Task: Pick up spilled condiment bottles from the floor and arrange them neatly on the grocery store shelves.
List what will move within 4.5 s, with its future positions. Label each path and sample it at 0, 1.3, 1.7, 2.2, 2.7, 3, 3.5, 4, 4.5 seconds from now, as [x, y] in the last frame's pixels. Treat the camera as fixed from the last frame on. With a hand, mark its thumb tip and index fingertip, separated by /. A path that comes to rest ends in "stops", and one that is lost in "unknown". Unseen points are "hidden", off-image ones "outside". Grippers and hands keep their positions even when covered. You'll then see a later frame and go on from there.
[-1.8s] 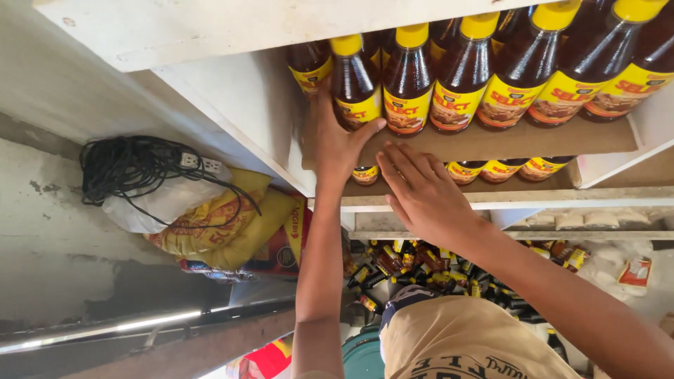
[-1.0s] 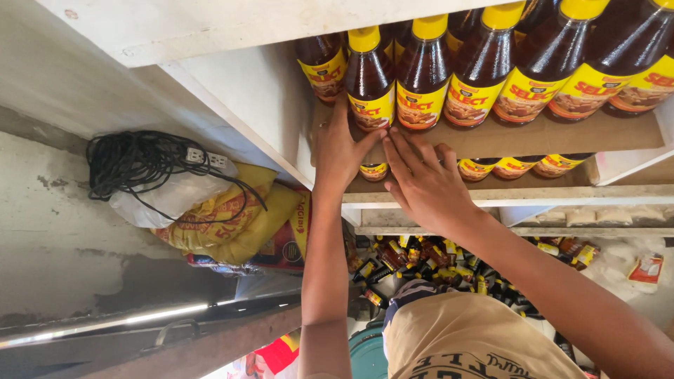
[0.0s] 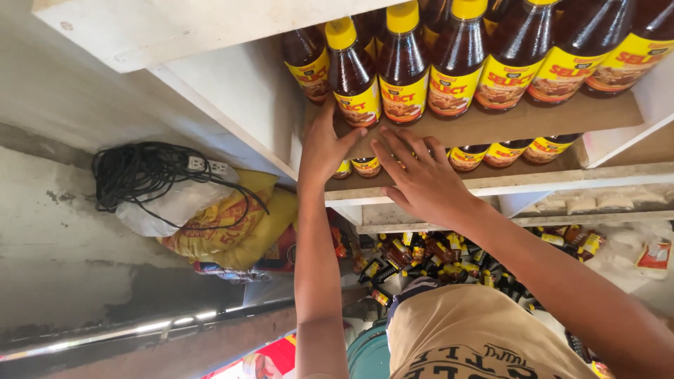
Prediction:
amber sauce bottle with yellow cap: [354, 80] [356, 100] stops
amber sauce bottle with yellow cap: hidden hidden hidden hidden hidden hidden [524, 259] [616, 359] [672, 378]
left hand: [366, 132]/[340, 95] [613, 337]/[643, 322] [520, 307]/[528, 296] [488, 280]/[494, 273] [514, 253]/[529, 249] [511, 249]/[519, 248] [512, 262]/[518, 261] [617, 354]/[623, 355] outside
right hand: [388, 188]/[375, 143] [473, 283]/[482, 277] [552, 327]/[522, 297] [525, 318]/[514, 307] [500, 308]/[492, 300] [504, 303]/[496, 296] [510, 314]/[508, 309] [590, 370]/[611, 351] [593, 378]/[618, 345]

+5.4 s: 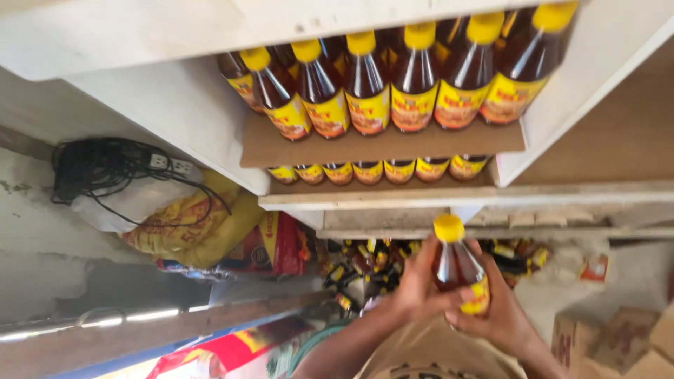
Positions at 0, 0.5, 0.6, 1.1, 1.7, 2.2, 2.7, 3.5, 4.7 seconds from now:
amber sauce bottle with yellow cap: [460, 272] [442, 256] [444, 260] [437, 258] [426, 245] [421, 249] [424, 253] [276, 194] [256, 112]
left hand: [471, 296]/[460, 238] [447, 276]/[435, 210] [442, 273]/[432, 210] [443, 275]/[428, 210] [437, 262]/[406, 205] [433, 260]/[395, 214] [431, 280]/[407, 224] [311, 213]/[254, 185] [284, 146]/[235, 116]
right hand: [452, 318]/[466, 251] [431, 312]/[442, 256] [430, 307]/[438, 251] [426, 301]/[439, 242] [419, 291]/[439, 240] [420, 288]/[441, 233] [422, 309]/[427, 243] [332, 252]/[316, 191] [308, 222]/[288, 175]

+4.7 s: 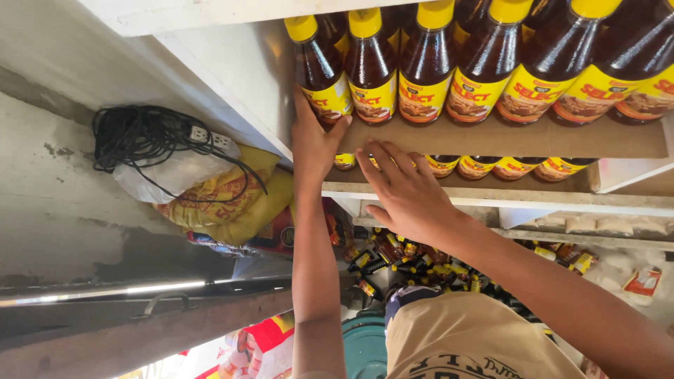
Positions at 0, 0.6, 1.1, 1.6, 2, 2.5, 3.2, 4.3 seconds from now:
amber sauce bottle with yellow cap: [321, 76] [306, 84] [306, 84] [306, 84] [306, 84] [306, 84] [306, 84] hidden
left hand: [353, 118]/[301, 79] [362, 133]/[310, 102] [539, 230]/[538, 206] [558, 235]/[586, 201] [563, 223]/[590, 185] [569, 231]/[602, 190] [559, 240]/[591, 209] outside/[521, 367]

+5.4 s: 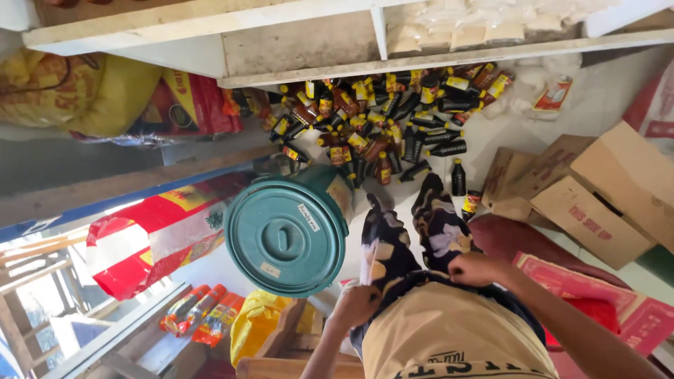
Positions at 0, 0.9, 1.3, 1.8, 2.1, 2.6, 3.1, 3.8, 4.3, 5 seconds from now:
dark soy sauce bottle with yellow cap: hidden hidden hidden [384, 100] [389, 106] [394, 108] [376, 160] [343, 107] [350, 95] [339, 80]
left hand: [377, 299]/[377, 299] [350, 273]/[352, 265] [386, 173]/[386, 163] [384, 142]/[383, 135] [390, 114]/[383, 100] [392, 112]/[393, 103] [389, 144]/[390, 131] [339, 104]/[341, 89] [352, 105]/[337, 81] [351, 88]/[330, 67]
right hand: [455, 279]/[456, 280] [442, 260]/[445, 262] [409, 107]/[407, 94] [392, 88]/[389, 83] [393, 91]/[387, 88] [396, 88]/[387, 83] [411, 138]/[404, 113] [356, 100]/[347, 95] [359, 75]/[352, 71] [355, 59]/[345, 62]

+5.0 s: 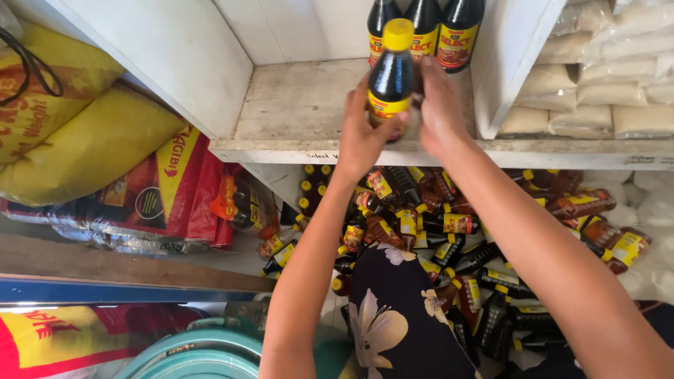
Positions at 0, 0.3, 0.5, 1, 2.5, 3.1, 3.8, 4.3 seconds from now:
dark soy sauce bottle with yellow cap: [391, 84] [328, 59] [334, 50] [339, 49] hidden [353, 51] stops
left hand: [405, 118]/[375, 71] [345, 78]/[316, 54] [349, 69]/[317, 42] [347, 82]/[323, 39] [343, 93]/[313, 76] [400, 226]/[411, 213] [398, 240]/[396, 222] [410, 232]/[408, 218]
right hand: [427, 61]/[406, 67] [397, 129]/[400, 112] [395, 136]/[401, 121] [395, 146]/[403, 144] [392, 145]/[379, 138] [372, 171]/[389, 166] [364, 179]/[383, 175] [365, 180]/[380, 171]

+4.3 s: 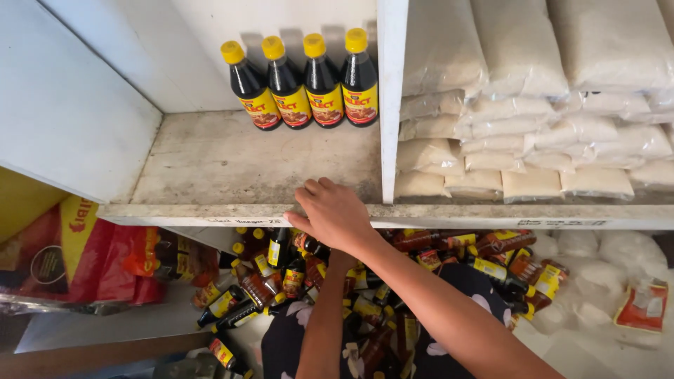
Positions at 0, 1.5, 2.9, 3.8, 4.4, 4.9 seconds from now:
dark soy sauce bottle with yellow cap: hidden [317, 165] [333, 145] [341, 151] [357, 142] [239, 101]
left hand: [360, 245]/[359, 229] [240, 110]/[253, 103] [295, 142]/[321, 139] [299, 150]/[330, 143] [388, 206]/[339, 136] [283, 143]/[238, 109]
right hand: [289, 216]/[308, 202] [349, 188]/[337, 145] [359, 126]/[336, 112] [377, 128]/[347, 128] [373, 135]/[358, 142] [355, 139]/[344, 125]

